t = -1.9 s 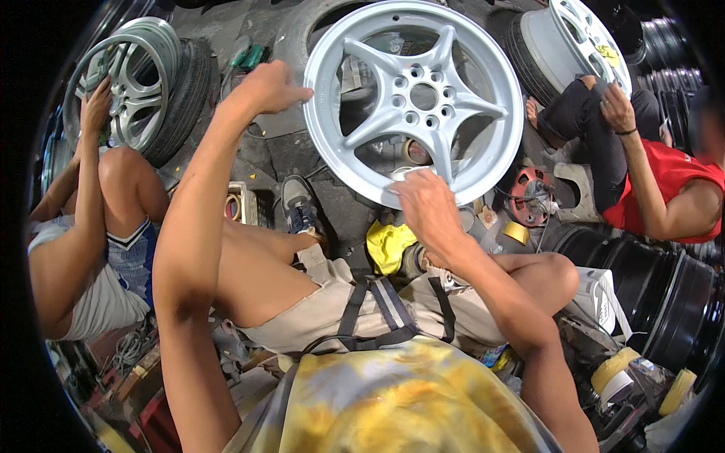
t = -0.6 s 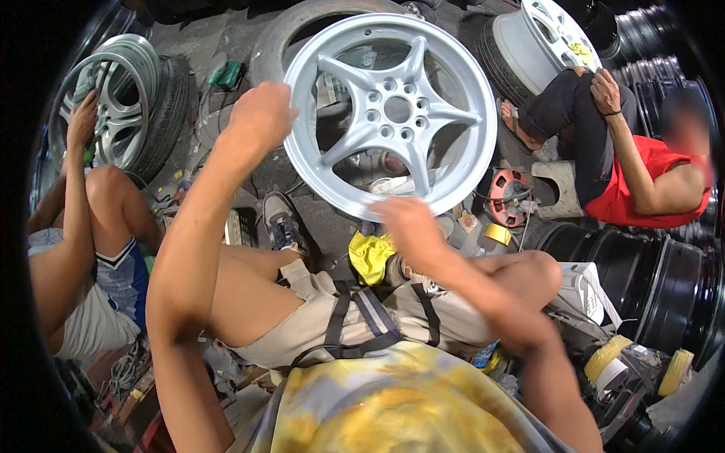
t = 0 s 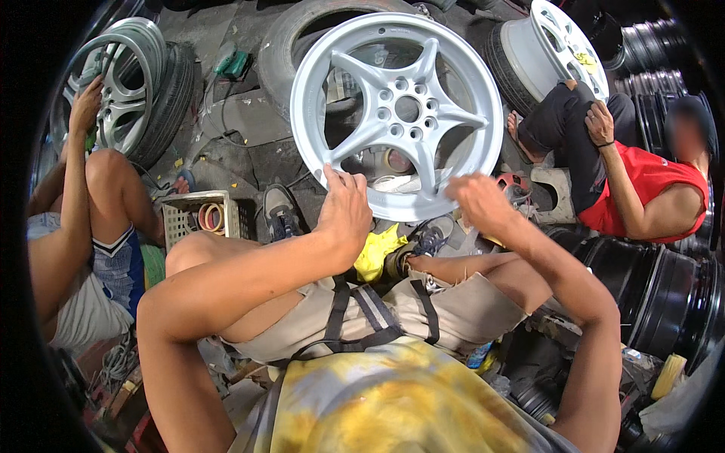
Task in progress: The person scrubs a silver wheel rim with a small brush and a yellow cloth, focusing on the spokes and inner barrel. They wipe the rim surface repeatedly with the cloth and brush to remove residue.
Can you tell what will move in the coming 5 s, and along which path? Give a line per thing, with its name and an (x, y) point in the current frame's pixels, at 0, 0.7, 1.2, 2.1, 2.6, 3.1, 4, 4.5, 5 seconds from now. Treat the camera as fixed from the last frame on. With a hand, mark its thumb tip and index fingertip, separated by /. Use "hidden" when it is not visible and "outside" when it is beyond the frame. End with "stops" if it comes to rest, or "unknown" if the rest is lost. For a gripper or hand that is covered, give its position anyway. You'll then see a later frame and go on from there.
tan sandpaper piece: (451, 190) (448, 208) (455, 196) (467, 176) (464, 191) (489, 113) (367, 197) hidden hidden
left hand: (348, 220)/(344, 200) (350, 234)/(349, 200) (346, 216)/(337, 198) (305, 39)/(285, 50) (350, 26)/(325, 35) (313, 83)/(297, 122) (323, 44)/(302, 65) stops
right hand: (464, 200)/(457, 195) (454, 225)/(446, 210) (411, 210)/(407, 210) (481, 168)/(473, 166) (469, 178)/(462, 184) (499, 103)/(498, 104) (378, 207)/(364, 192) (350, 180)/(335, 162) (351, 198)/(340, 182)

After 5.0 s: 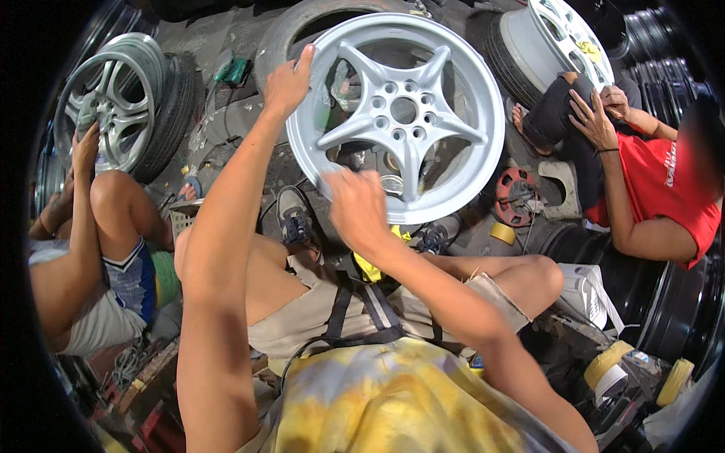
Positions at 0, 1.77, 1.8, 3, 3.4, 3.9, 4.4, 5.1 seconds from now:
purple abrasive pad: hidden hidden hidden hidden hidden (400, 255) (369, 203) (365, 199)
left hand: (310, 47)/(297, 68) (312, 47)/(297, 64) (314, 47)/(299, 64) (341, 239)/(337, 196) (338, 240)/(330, 192) (361, 205)/(340, 189) (318, 72)/(302, 78) (320, 70)/(309, 72)
right hand: (349, 200)/(337, 184) (356, 217)/(345, 202) (343, 207)/(332, 192) (412, 229)/(410, 211) (405, 227)/(408, 209) (407, 256)/(402, 242) (365, 211)/(381, 209) (354, 203)/(372, 205)

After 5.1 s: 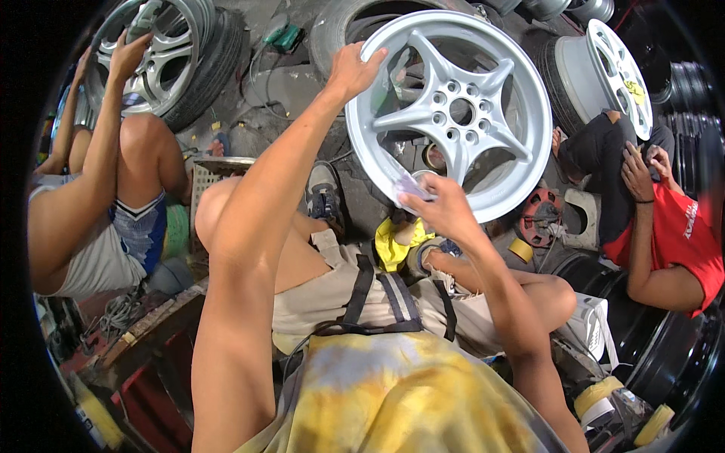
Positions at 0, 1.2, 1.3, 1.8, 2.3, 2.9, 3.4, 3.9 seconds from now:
purple abrasive pad: (409, 188) (353, 140) (378, 188) (398, 203) (405, 208) (391, 176) (376, 156) hidden
left hand: (390, 51)/(376, 49) (389, 47)/(376, 49) (385, 47)/(372, 49) (386, 50)/(375, 50) (387, 52)/(376, 52) (394, 49)/(382, 48) (385, 36)/(374, 49) (337, 169)/(351, 130)
right hand: (397, 190)/(414, 196) (365, 171)/(366, 155) (394, 205)/(392, 187) (409, 216)/(404, 196) (407, 219)/(405, 199) (398, 182)/(394, 169) (390, 172)/(388, 160) (547, 207)/(547, 206)

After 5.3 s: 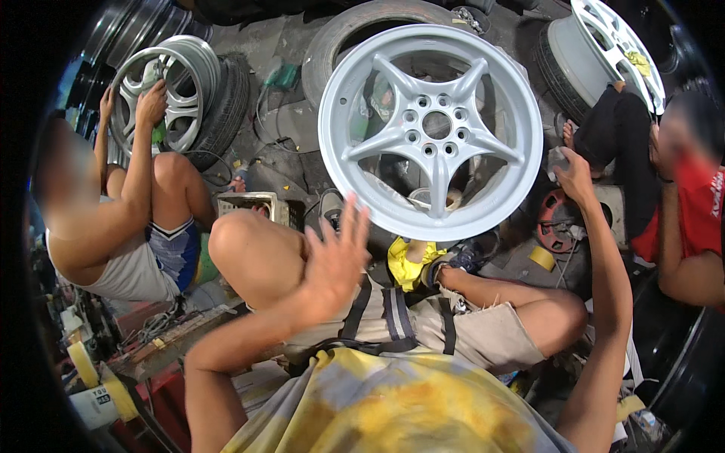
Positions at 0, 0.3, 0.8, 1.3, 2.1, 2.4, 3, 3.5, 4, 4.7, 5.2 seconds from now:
grey sandpaper piece: (557, 161) (535, 207) (440, 235) (401, 229) (380, 216) (418, 236) (374, 177) (397, 200) (412, 219) (399, 198) (399, 217)
left hand: (363, 252)/(363, 205) (339, 101)/(326, 75) (368, 72)/(352, 74) (367, 71)/(354, 72) (368, 71)/(359, 70) (371, 71)/(360, 69) (371, 70)/(361, 69) (370, 69)/(362, 67) (369, 70)/(360, 68) stops
right hand: (557, 166)/(561, 152) (541, 207)/(540, 196) (456, 247)/(451, 231) (416, 243)/(403, 226) (400, 229)/(388, 214) (435, 247)/(420, 231) (387, 186)/(377, 179) (393, 207)/(395, 196) (412, 234)/(404, 216) (392, 218)/(390, 202) (393, 229)/(391, 213)

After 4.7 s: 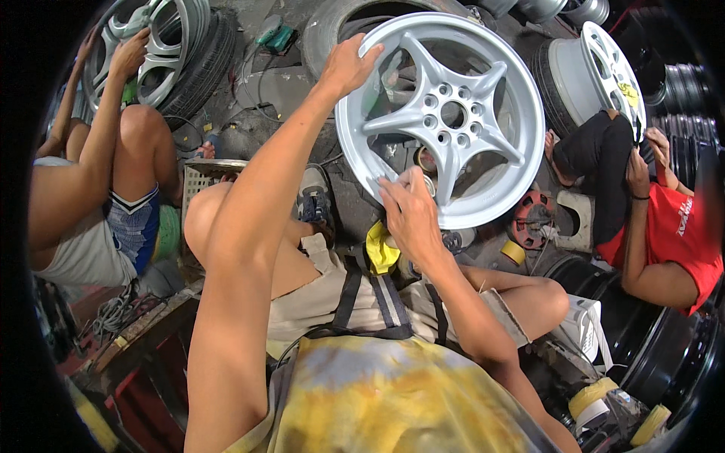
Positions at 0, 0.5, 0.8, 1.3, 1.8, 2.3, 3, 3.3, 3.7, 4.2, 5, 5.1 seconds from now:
grey sandpaper piece: (399, 181) (398, 202) (418, 213) (384, 171) (440, 185) (436, 226) (358, 141) (395, 192) (452, 190) (502, 190) (443, 217) (459, 211)
left hand: (382, 48)/(366, 43) (379, 48)/(363, 43) (379, 49)/(360, 46) (380, 47)/(366, 45) (359, 108)/(352, 75) (352, 211)/(374, 174) (354, 76)/(344, 89) (353, 77)/(343, 89) (351, 76)/(342, 90) (370, 191)/(375, 170) (378, 212)/(375, 189) (375, 211)/(367, 190)
right hand: (390, 201)/(388, 185) (391, 213)/(390, 197) (408, 228)/(402, 207) (378, 186)/(377, 169) (443, 184)/(439, 180) (424, 240)/(423, 218) (349, 168)/(351, 145) (388, 204)/(390, 186) (381, 191)/(381, 184) (499, 209)/(492, 203) (463, 232)/(458, 223) (483, 224)/(476, 217)

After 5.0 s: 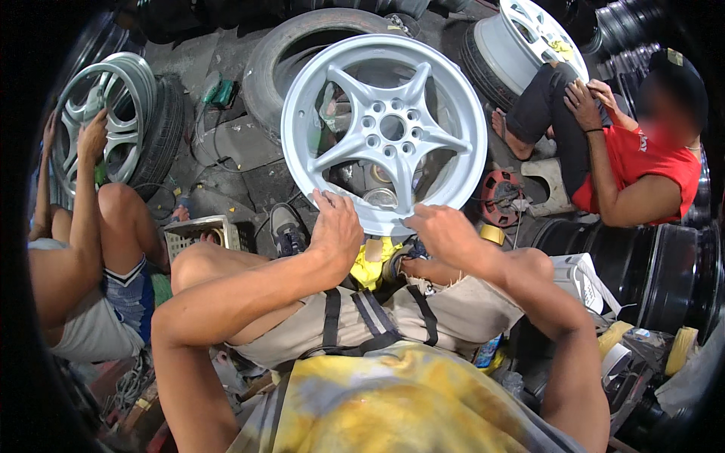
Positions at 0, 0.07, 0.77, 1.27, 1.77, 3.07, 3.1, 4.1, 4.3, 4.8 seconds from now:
grey sandpaper piece: (408, 220) (422, 210) (487, 202) (479, 174) (427, 156) (372, 222) (372, 222) (337, 201) (366, 219) (316, 189)
left hand: (345, 231)/(337, 210) (342, 230)/(330, 213) (322, 52)/(311, 54) (319, 60)/(296, 78) (295, 83)/(280, 109) (302, 64)/(292, 81) (300, 65)/(291, 82) (307, 60)/(296, 75) (302, 64)/(293, 79) (307, 61)/(295, 74)
right hand: (431, 228)/(424, 221) (448, 215)/(440, 211) (492, 192)/(482, 196) (487, 159)/(477, 162) (443, 167)/(435, 151) (376, 225)/(361, 210) (385, 232)/(370, 216) (361, 212)/(344, 198) (389, 224)/(372, 214) (341, 193)/(326, 173)

